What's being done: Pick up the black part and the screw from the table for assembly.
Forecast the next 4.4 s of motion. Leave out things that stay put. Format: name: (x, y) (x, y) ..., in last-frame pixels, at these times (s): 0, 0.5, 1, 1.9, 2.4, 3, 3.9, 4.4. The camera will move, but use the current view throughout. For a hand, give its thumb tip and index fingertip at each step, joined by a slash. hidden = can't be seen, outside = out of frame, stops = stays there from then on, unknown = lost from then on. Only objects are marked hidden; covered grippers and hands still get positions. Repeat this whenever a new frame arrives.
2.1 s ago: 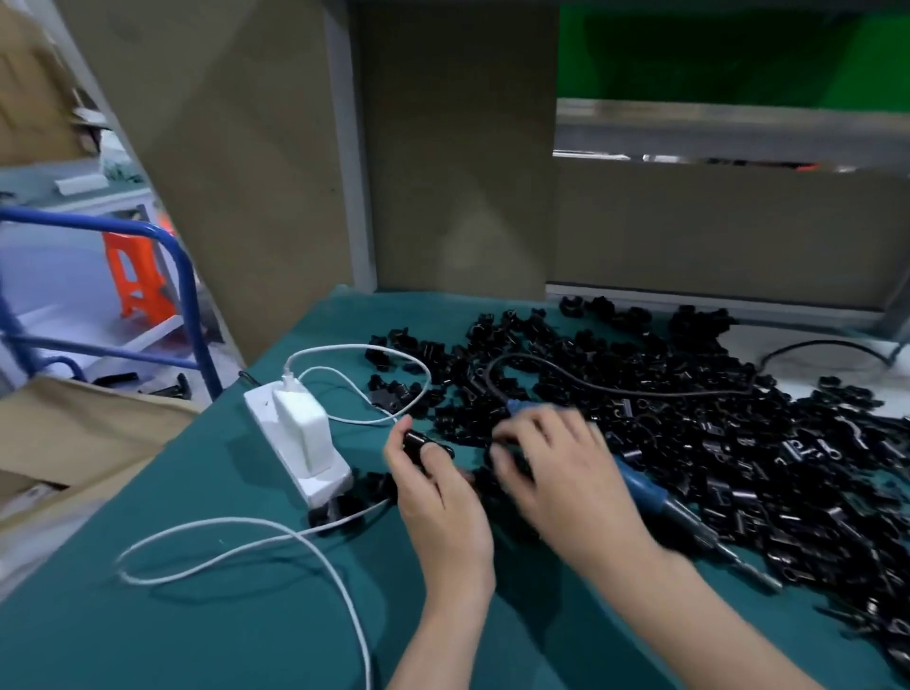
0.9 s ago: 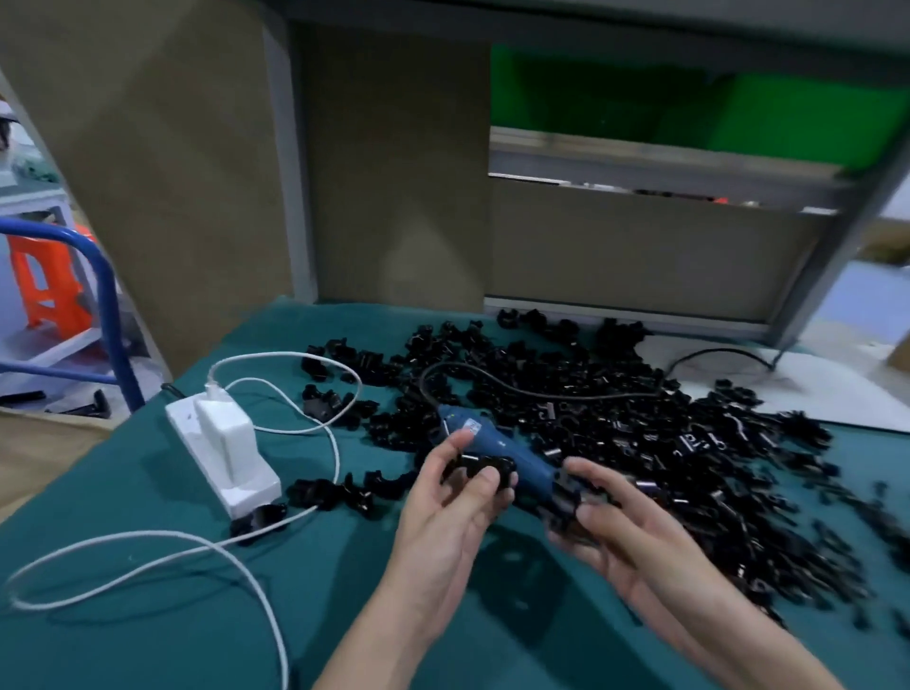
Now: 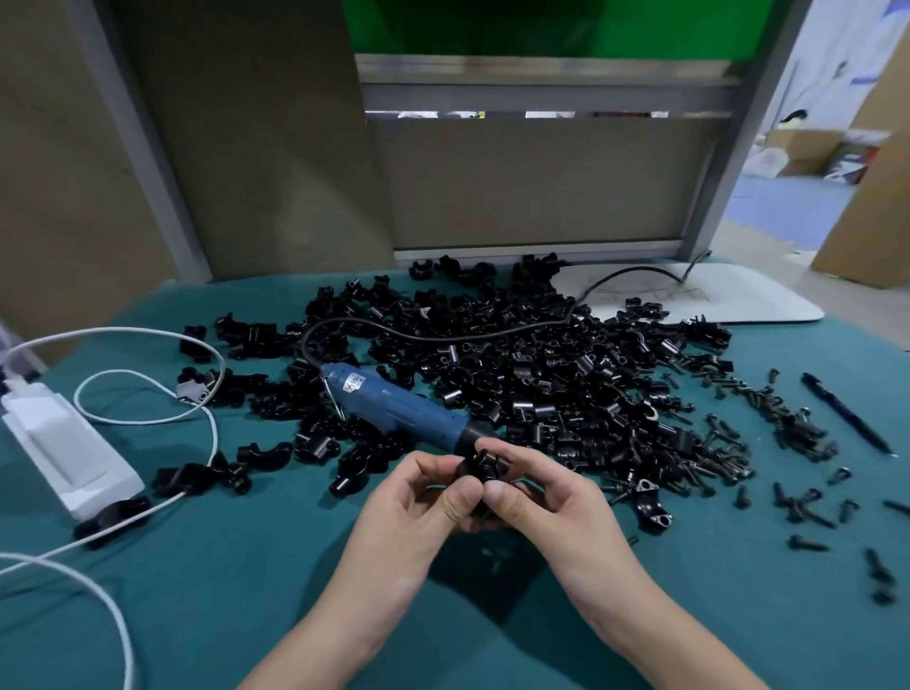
black metal clamp: (482, 471) (496, 480) (757, 438) (613, 505) (612, 511) (612, 514) (609, 521) (608, 522)
dark screw: hidden hidden hidden (565, 477) (569, 485) (561, 481) (567, 495) (567, 490)
left hand: (485, 481)/(477, 468) (503, 506)/(489, 469) (594, 477)/(641, 455) (562, 476)/(556, 466) (573, 482)/(566, 499) (580, 481)/(572, 468) (573, 500)/(574, 483) (569, 494)/(568, 482)
right hand: (483, 482)/(472, 438) (497, 489)/(484, 449) (783, 437)/(765, 417) (587, 518)/(576, 469) (584, 527)/(574, 475) (584, 527)/(572, 487) (581, 535)/(564, 495) (582, 538)/(562, 494)

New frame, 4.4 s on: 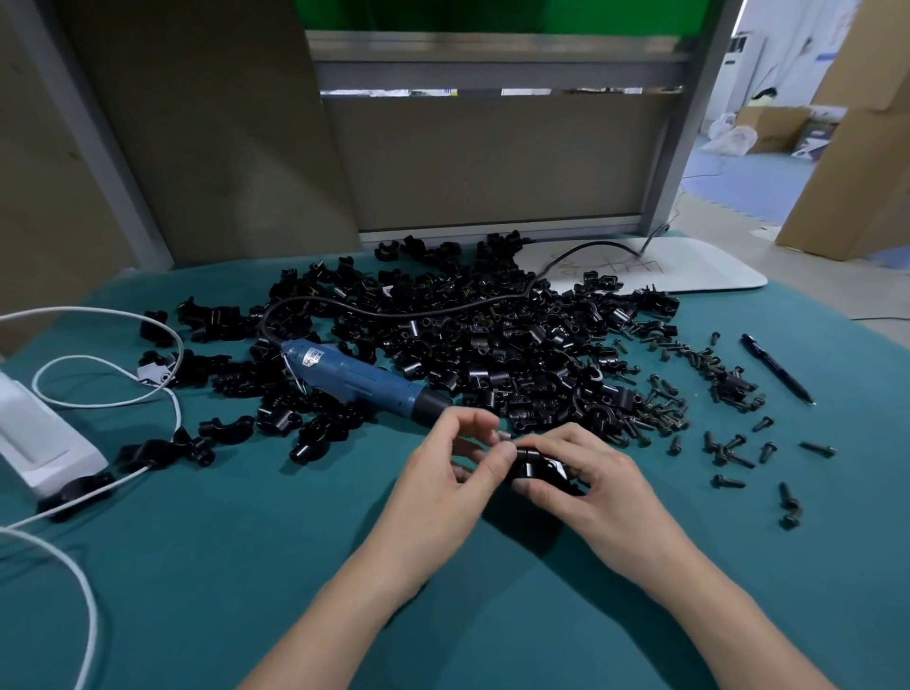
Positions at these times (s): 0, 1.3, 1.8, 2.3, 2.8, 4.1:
black metal clamp: (543, 468) (611, 396) (758, 410) (652, 396) (543, 445) (545, 448)
dark screw: hidden hidden hidden (544, 364) (510, 423) (520, 441)
left hand: (509, 444)/(507, 434) (541, 402)/(550, 387) (643, 381)/(646, 379) (535, 366)/(552, 357) (506, 429)/(510, 415) (530, 437)/(522, 450)
right hand: (519, 483)/(503, 446) (594, 405)/(603, 375) (764, 393)/(764, 398) (673, 388)/(634, 377) (554, 431)/(530, 410) (555, 434)/(528, 421)

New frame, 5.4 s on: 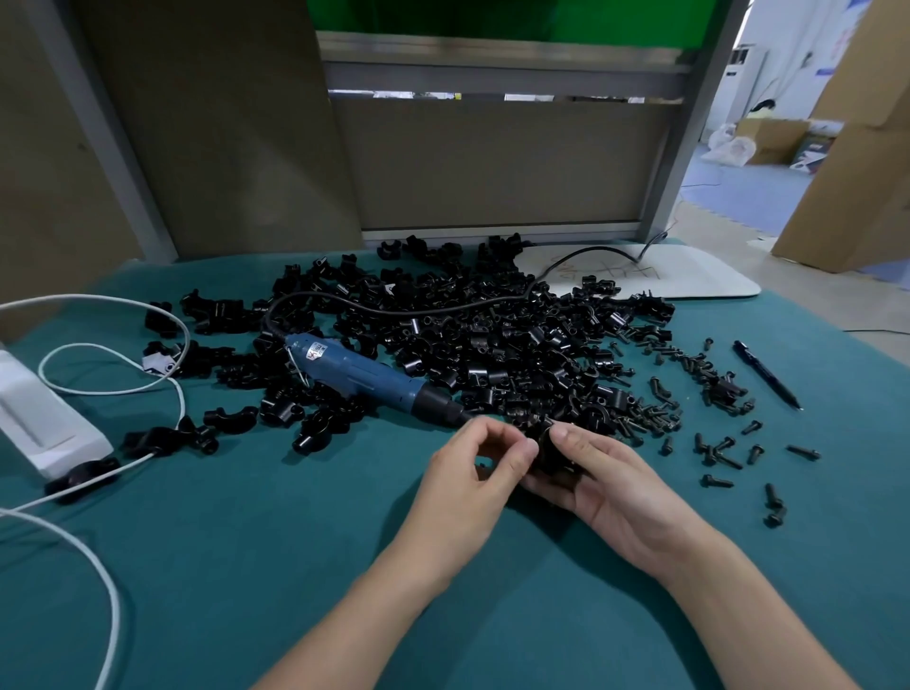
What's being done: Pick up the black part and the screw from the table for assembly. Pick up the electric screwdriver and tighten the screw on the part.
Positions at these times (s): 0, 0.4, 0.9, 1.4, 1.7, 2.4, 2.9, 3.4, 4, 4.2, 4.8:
black metal clamp: (552, 451) (555, 456) (553, 449) (555, 458) (554, 458) (534, 447) (444, 395) (418, 416) (518, 389) (506, 393) (513, 390)
blue electric screwdriver: (373, 378) (373, 378) (373, 378) (373, 378) (373, 378) (373, 378) (373, 378) (358, 372) (351, 266) (339, 279) (352, 313)
dark screw: (528, 440) hidden hidden hidden (518, 473) (496, 455) hidden hidden hidden hidden hidden
left hand: (532, 439)/(531, 439) (535, 464)/(546, 446) (537, 455)/(524, 482) (518, 483)/(516, 481) (529, 475)/(525, 481) (508, 459)/(496, 480) (400, 427)/(396, 402) (370, 350)/(352, 379) (367, 218)/(366, 234) (364, 236)/(358, 250) (373, 277)/(368, 294)
right hand: (551, 425)/(519, 436) (551, 430)/(517, 424) (546, 438)/(529, 420) (535, 447)/(524, 427) (526, 455)/(520, 428) (513, 456)/(501, 425) (422, 384)/(414, 374) (383, 435)/(381, 417) (514, 375)/(501, 365) (501, 379)/(487, 371) (505, 372)/(503, 361)

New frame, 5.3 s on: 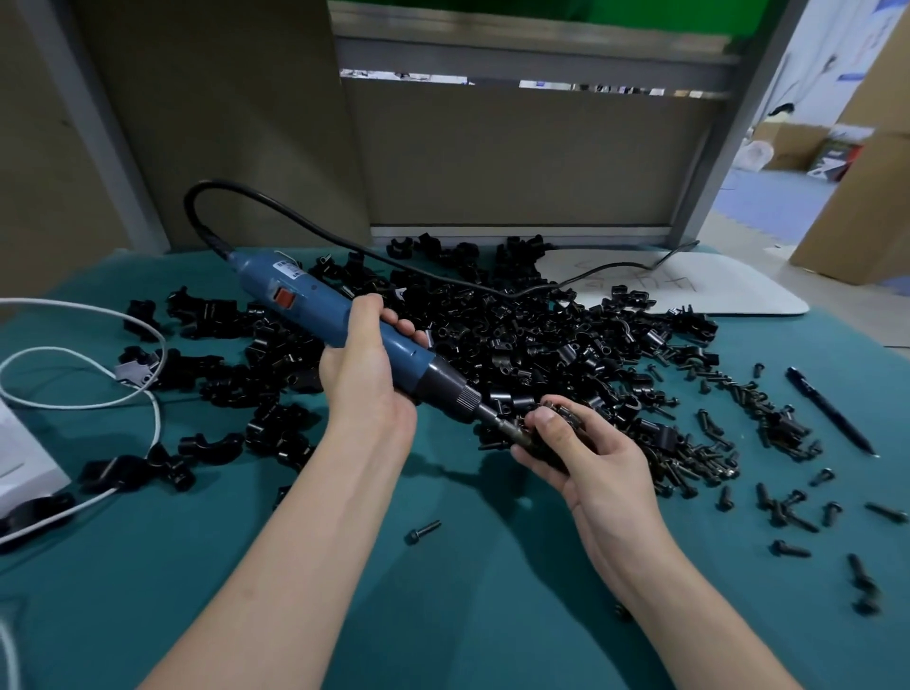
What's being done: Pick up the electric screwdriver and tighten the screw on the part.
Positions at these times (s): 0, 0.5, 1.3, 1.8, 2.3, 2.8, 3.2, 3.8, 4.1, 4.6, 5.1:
blue electric screwdriver: (364, 337) (365, 336) (368, 339) (367, 344) (364, 340) (346, 361) (337, 363) (328, 332) (333, 345) (345, 363) (345, 364)
left hand: (394, 299)/(385, 318) (395, 302)/(392, 319) (402, 312)/(391, 324) (400, 319)/(389, 331) (397, 314)/(386, 326) (367, 331)/(365, 346) (352, 323)/(347, 336) (354, 290)/(345, 308) (352, 302)/(345, 321) (361, 320)/(358, 336) (362, 322)/(357, 339)
right hand: (546, 416)/(535, 400) (546, 418)/(530, 404) (542, 419)/(530, 406) (541, 419)/(528, 413) (539, 420)/(523, 419) (517, 418)/(520, 395) (538, 416)/(521, 404) (522, 429)/(513, 411) (506, 438)/(506, 404) stops

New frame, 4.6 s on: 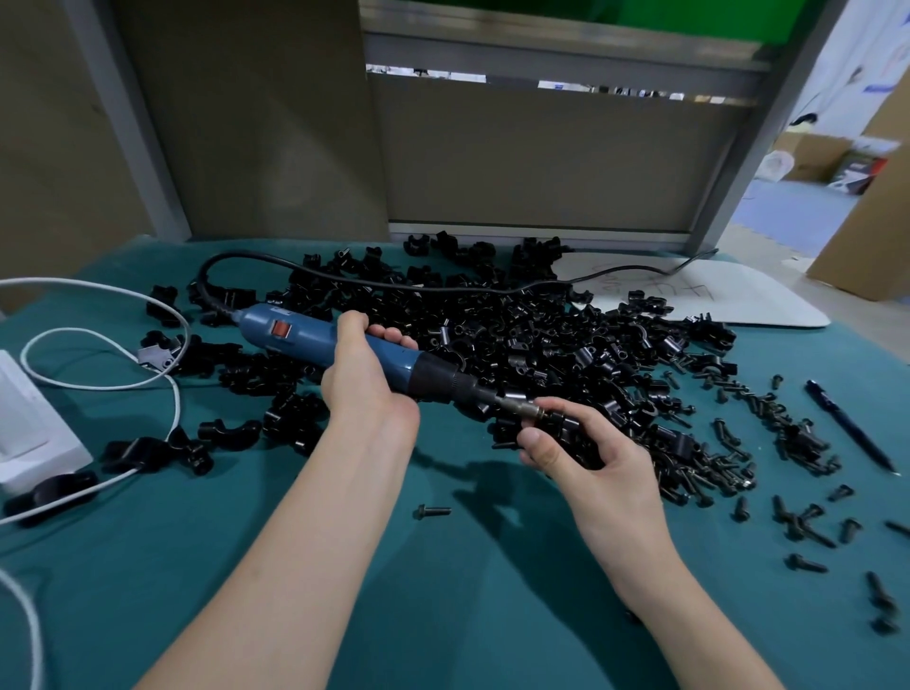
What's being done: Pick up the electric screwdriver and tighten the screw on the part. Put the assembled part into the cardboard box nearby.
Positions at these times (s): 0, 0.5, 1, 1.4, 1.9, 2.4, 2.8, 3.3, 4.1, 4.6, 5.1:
black metal clamp: (569, 437) (570, 438) (568, 439) (568, 440) (569, 442) (566, 448) (556, 458) (553, 458) (568, 438) (546, 443) (786, 677)
left hand: (382, 313)/(379, 330) (383, 316)/(378, 332) (385, 320)/(380, 336) (385, 322)/(383, 338) (389, 325)/(385, 338) (397, 330)/(386, 340) (395, 343)/(382, 351) (392, 339)/(381, 349) (362, 330)/(348, 328) (520, 432)/(524, 415) (785, 658)/(761, 630)
right hand: (521, 437)/(529, 403) (524, 439)/(531, 404) (523, 439)/(531, 404) (522, 439)/(530, 404) (526, 441)/(531, 406) (516, 463)/(525, 420) (507, 473)/(517, 423) (506, 477)/(511, 433) (565, 427)/(542, 409) (575, 424)/(541, 405) (889, 635)/(768, 572)

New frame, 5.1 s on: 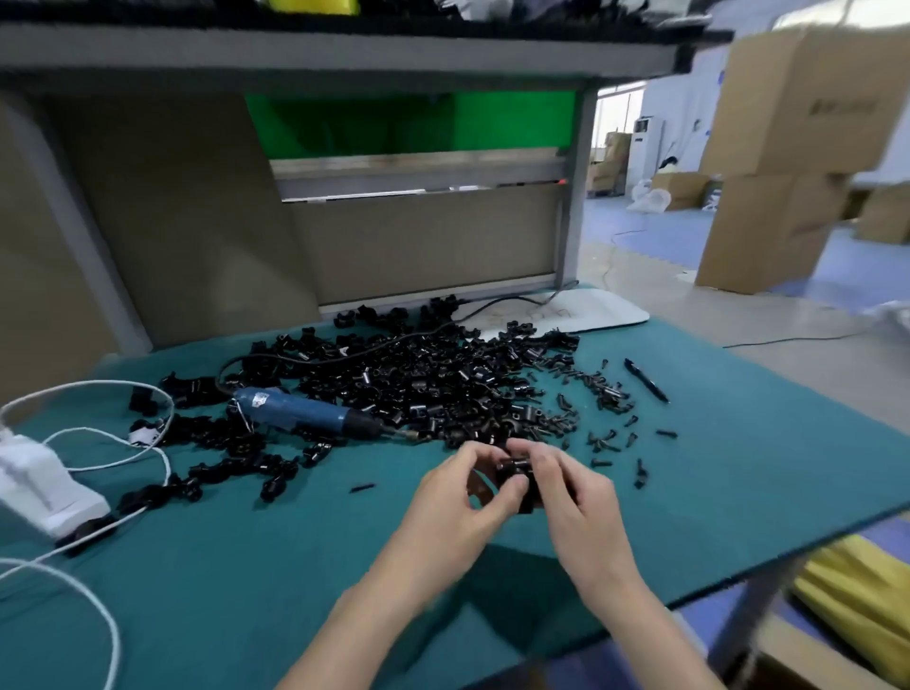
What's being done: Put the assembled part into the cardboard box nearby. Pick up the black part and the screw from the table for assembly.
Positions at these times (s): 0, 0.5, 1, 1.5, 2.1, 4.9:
black metal clamp: (518, 482) (883, 608) outside hidden hidden hidden
left hand: (521, 477)/(512, 468) (877, 575)/(874, 573) outside (818, 518)/(823, 504) (451, 459)/(472, 455) (431, 317)/(426, 314)
right hand: (540, 442)/(506, 437) (884, 552)/(862, 564) outside (837, 527)/(805, 504) (466, 451)/(453, 451) (452, 335)/(449, 324)

